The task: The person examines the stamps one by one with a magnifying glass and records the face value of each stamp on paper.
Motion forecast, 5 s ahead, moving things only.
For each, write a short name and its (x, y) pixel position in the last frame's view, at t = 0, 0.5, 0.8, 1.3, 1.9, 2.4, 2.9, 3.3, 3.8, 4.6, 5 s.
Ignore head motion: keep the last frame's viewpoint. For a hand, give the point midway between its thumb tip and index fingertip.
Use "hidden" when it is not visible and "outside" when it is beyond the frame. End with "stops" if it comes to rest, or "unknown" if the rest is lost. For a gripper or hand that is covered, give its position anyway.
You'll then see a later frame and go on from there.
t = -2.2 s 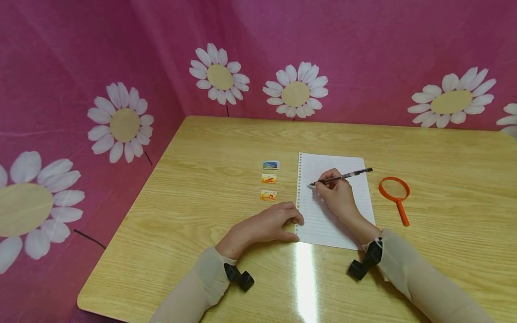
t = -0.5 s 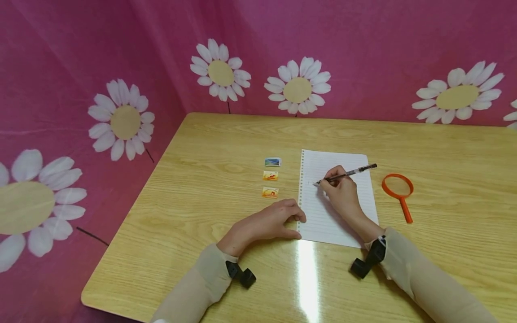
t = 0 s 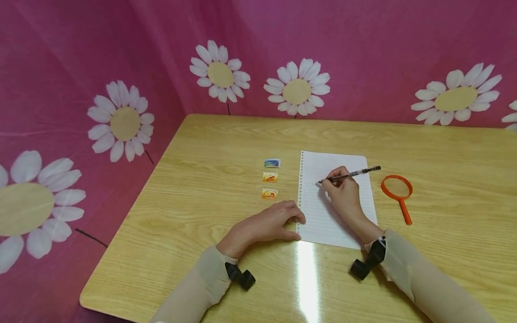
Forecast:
black ballpoint pen: (348, 175) (347, 175) (347, 175) (349, 175) (352, 174) (355, 175) (365, 177) (376, 179) (392, 182) (431, 187) (449, 190)
right hand: (326, 179) (325, 179) (326, 180) (327, 179) (327, 178) (330, 178) (339, 179) (348, 180) (361, 179) (394, 180) (409, 181)

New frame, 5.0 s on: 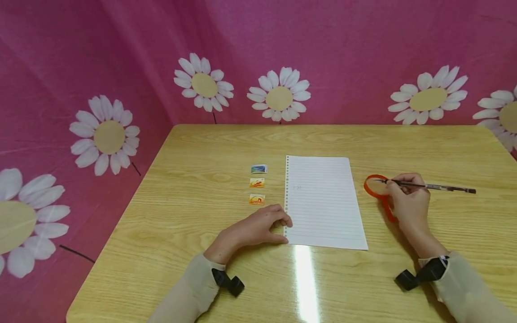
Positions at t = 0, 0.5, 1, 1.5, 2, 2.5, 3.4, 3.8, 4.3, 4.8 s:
black ballpoint pen: (425, 186) (448, 189) (453, 189) (447, 187) (437, 189) (425, 193) (414, 206) (414, 207) (415, 206) (411, 185)
left hand: (290, 232) (290, 232) (291, 232) (291, 232) (290, 232) (290, 232) (290, 231) (290, 232) (290, 225) (278, 208)
right hand: (389, 179) (407, 181) (414, 179) (414, 176) (425, 169) (414, 172) (400, 186) (399, 186) (403, 182) (397, 185)

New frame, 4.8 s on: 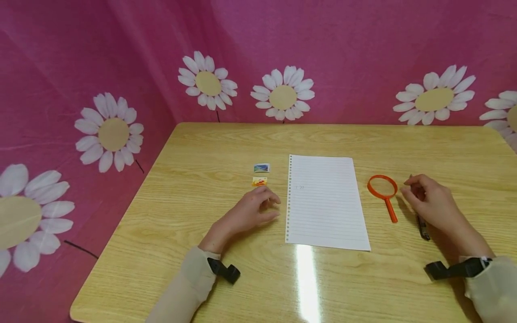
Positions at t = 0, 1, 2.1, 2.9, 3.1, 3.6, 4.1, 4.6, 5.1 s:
orange magnifying glass: (385, 196) (385, 196) (388, 197) (388, 196) (389, 196) (389, 192) (384, 192) (371, 191) (357, 189)
left hand: (281, 208) (260, 182) stops
right hand: (401, 186) (391, 203) (389, 209) (395, 207) (397, 206) (396, 203) (393, 204) (382, 201) (368, 199)

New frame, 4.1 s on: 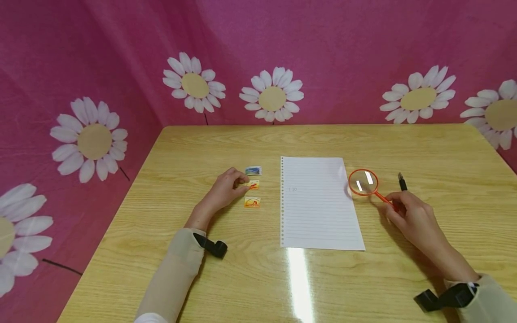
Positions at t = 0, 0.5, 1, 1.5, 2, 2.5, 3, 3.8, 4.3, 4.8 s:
orange magnifying glass: (374, 191) (362, 191) (348, 189) (332, 189) (314, 189) (299, 189) (283, 190) (274, 191) stops
right hand: (383, 202) (373, 201) (359, 198) (344, 196) (327, 197) (313, 195) (298, 195) (288, 196) stops

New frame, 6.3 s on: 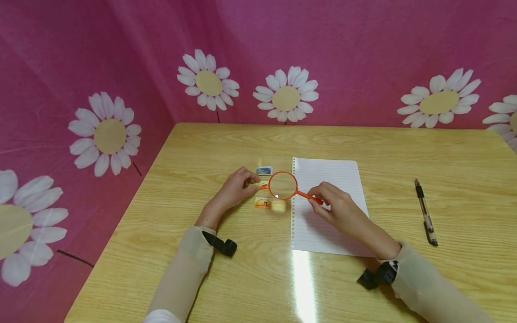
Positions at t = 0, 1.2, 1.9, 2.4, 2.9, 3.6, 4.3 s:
orange magnifying glass: (296, 191) (336, 191) (362, 194) (379, 195) (396, 197) (402, 195) (402, 199)
right hand: (311, 198) (351, 200) (376, 203) (394, 205) (411, 208) stops

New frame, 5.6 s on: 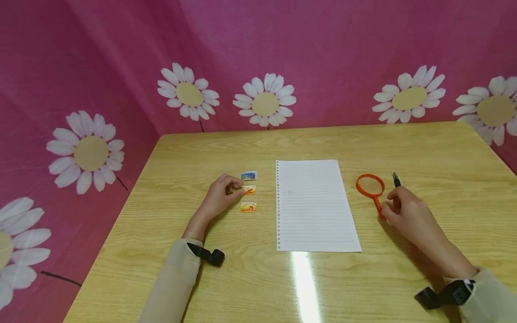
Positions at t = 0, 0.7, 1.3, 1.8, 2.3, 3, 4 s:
black ballpoint pen: (397, 180) (397, 180) (409, 210) (409, 208) (408, 206) (405, 205) (453, 182)
left hand: (248, 187) (261, 203) (277, 226) (283, 234) stops
right hand: (385, 201) (393, 192) (396, 187) (394, 183) (398, 181) (397, 185) (413, 174)

